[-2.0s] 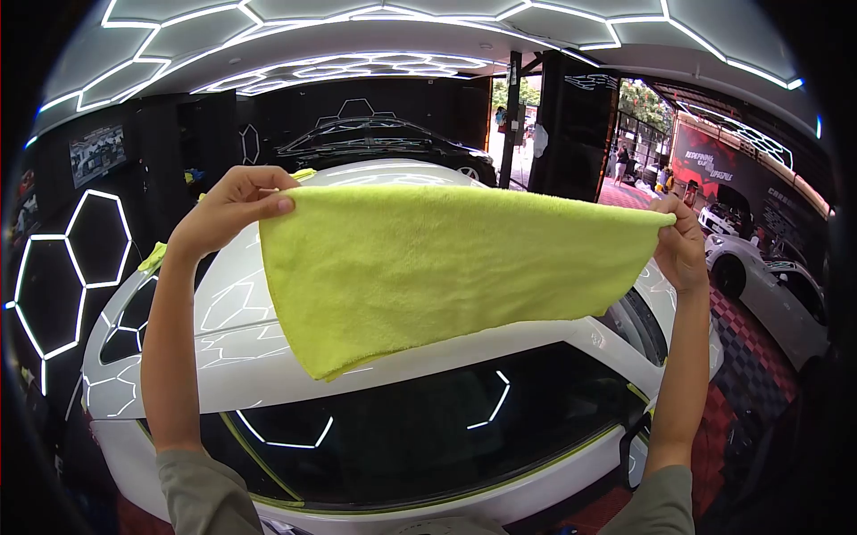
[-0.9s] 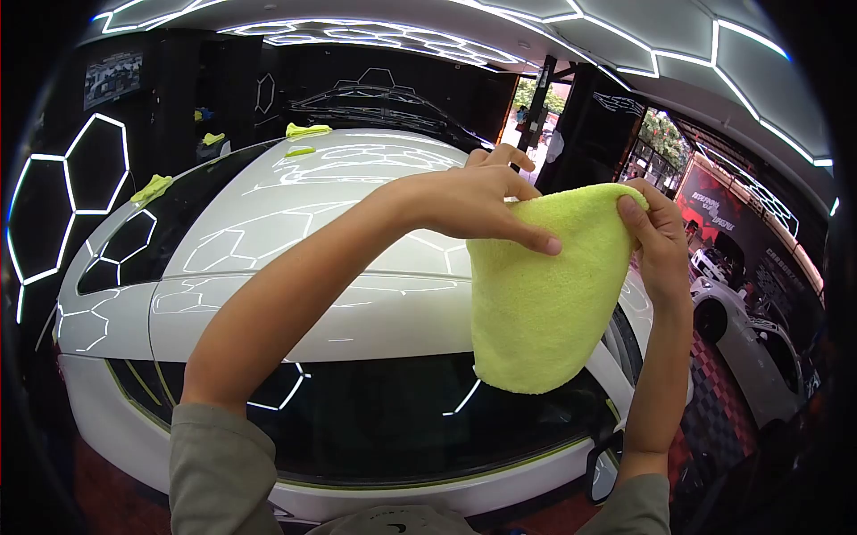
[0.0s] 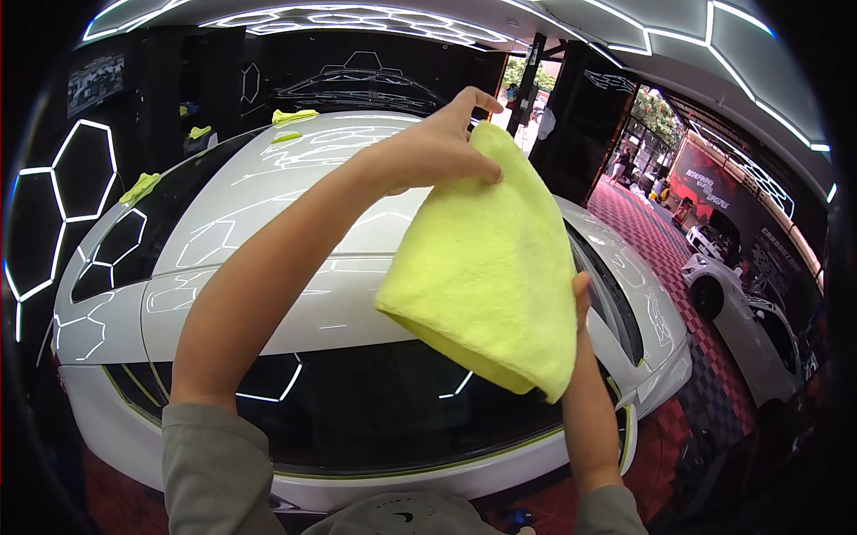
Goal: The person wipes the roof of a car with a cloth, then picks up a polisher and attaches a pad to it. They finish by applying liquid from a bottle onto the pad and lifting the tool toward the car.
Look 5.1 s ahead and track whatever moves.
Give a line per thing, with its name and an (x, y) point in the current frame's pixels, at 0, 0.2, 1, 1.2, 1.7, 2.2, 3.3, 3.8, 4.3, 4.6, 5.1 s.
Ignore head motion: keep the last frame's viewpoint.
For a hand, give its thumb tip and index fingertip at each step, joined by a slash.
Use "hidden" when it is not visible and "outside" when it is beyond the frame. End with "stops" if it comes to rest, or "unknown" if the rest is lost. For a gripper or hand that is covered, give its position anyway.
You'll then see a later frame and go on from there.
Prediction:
yellow-green microfiber cloth: (489, 274) (562, 316) (258, 236) (377, 240) (291, 222) (571, 247) (597, 214) (511, 187) (245, 179) (260, 190) (511, 190)
left hand: (496, 183)/(495, 116) (392, 162)/(386, 120) (152, 272)/(161, 270) (152, 273)/(160, 270) (153, 271)/(160, 272) (150, 271)/(158, 269) (152, 262)/(160, 261) (151, 260)/(160, 260) (152, 272)/(159, 275) (150, 274)/(158, 273) (151, 259)/(160, 262)
right hand: (578, 267)/(541, 239) (606, 305)/(580, 279) (250, 274)/(243, 236) (383, 273)/(372, 228) (261, 253)/(268, 218) (553, 236)/(555, 236) (585, 187)/(583, 197) (498, 183)/(500, 180) (217, 192)/(230, 190) (258, 204)/(267, 185) (492, 176)/(491, 186)

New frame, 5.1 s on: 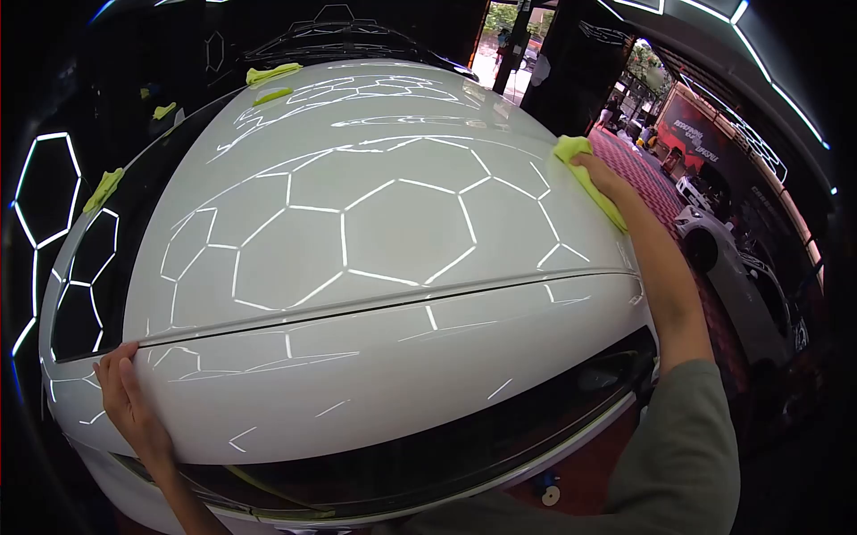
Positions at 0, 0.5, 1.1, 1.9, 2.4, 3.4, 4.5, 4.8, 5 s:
yellow-green microfiber cloth: (587, 174) (568, 206) (585, 166) (131, 292) (131, 333) (160, 193) (126, 253) (134, 217) (183, 155)
left hand: (121, 359)/(134, 347) (119, 369)/(133, 355) (111, 368)/(133, 355) (102, 388)/(121, 368) (81, 412)/(83, 381) (81, 429)/(78, 397) (82, 424)/(78, 395) (85, 415)/(83, 391) (88, 409)/(85, 387)
right hand: (567, 156)/(559, 164) (559, 253)/(531, 200) (567, 147)/(557, 152) (151, 338)/(120, 305) (155, 369)/(117, 337) (132, 215)/(153, 200) (116, 300)/(114, 275) (111, 248)/(123, 230) (155, 172)/(166, 167)

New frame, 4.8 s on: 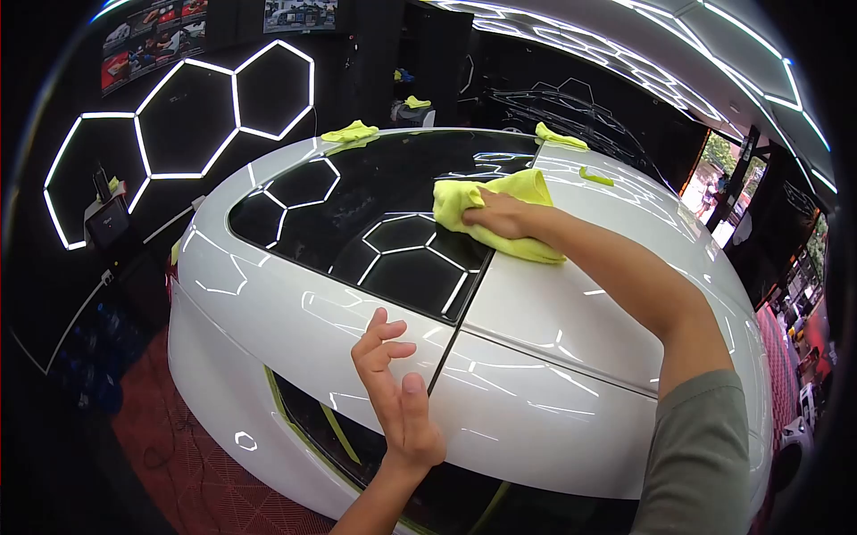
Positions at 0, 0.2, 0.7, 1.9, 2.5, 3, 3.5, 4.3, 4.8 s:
yellow-green microfiber cloth: (501, 211) (534, 185) (680, 362) (776, 425) (777, 400) (770, 343) (727, 275) (653, 230) (756, 314)
right hand: (464, 219)/(466, 208) (503, 178)/(504, 180) (682, 416)/(666, 351) (775, 422)/(768, 415) (780, 390)/(771, 388) (768, 330)/(758, 328) (712, 257)/(704, 262) (634, 224)/(620, 224) (756, 306)/(747, 301)

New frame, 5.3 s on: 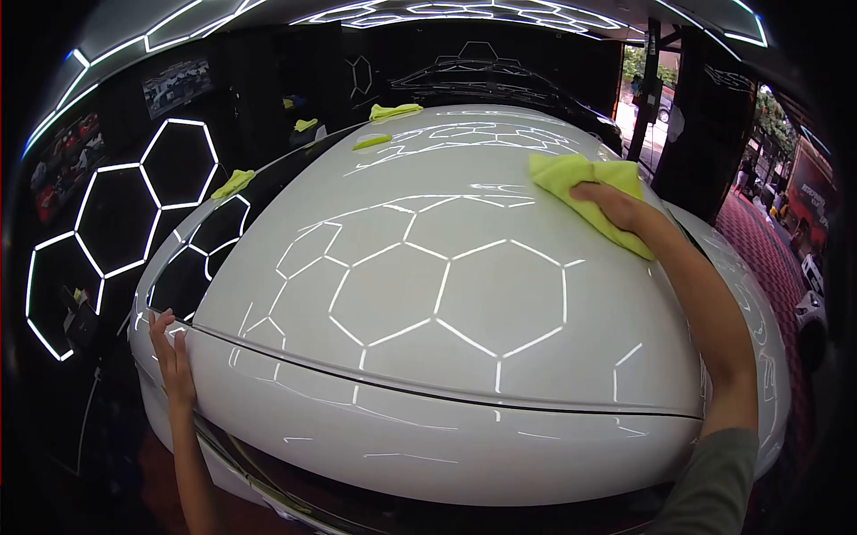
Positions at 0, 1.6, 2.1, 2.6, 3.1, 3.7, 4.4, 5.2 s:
yellow-green microfiber cloth: (592, 195) hidden hidden (785, 345) (680, 208) (676, 200) (791, 335) (636, 458)

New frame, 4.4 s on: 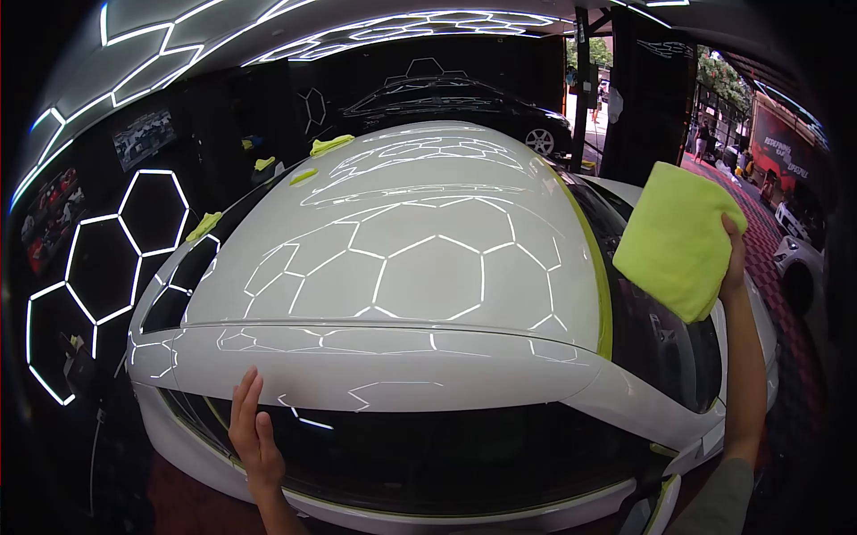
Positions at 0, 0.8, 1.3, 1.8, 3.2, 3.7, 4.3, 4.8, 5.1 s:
yellow-green microfiber cloth: (679, 241) (457, 318) (226, 309) (606, 316) outside outside outside outside outside
left hand: (261, 406)/(261, 375) (148, 410)/(160, 402) (145, 460)/(152, 450) outside (235, 256)/(250, 229) (244, 246)/(254, 225) (301, 253)/(313, 217) (377, 234)/(389, 203) (428, 199)/(438, 179)
right hand: (724, 209)/(693, 202) (400, 386)/(395, 325) (189, 346)/(204, 324) (566, 329)/(582, 308) outside outside outside outside outside

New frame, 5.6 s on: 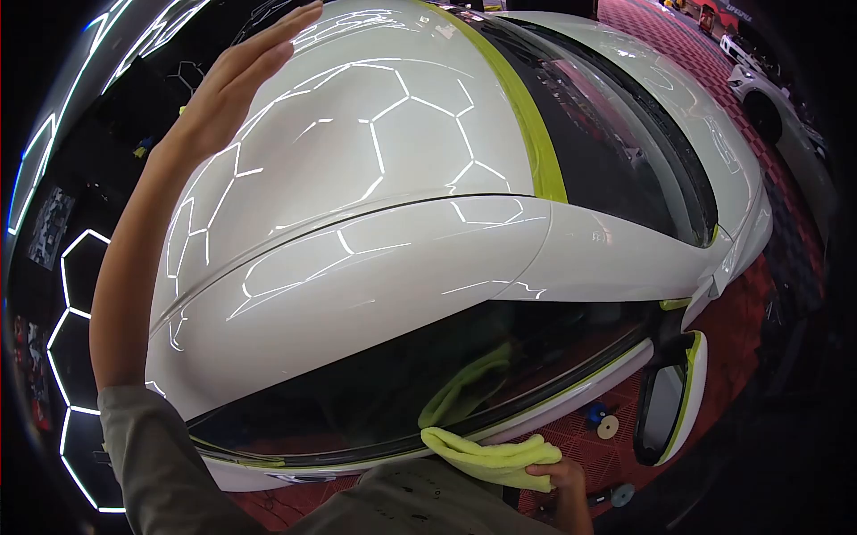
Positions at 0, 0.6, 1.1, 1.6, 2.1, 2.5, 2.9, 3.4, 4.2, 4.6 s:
yellow-green microfiber cloth: (493, 459) (573, 495) (719, 413) (672, 411) stops
left hand: (286, 46)/(313, 12) outside unknown
right hand: (525, 468)/(511, 451) outside/(608, 514) (660, 481)/(719, 452) unknown

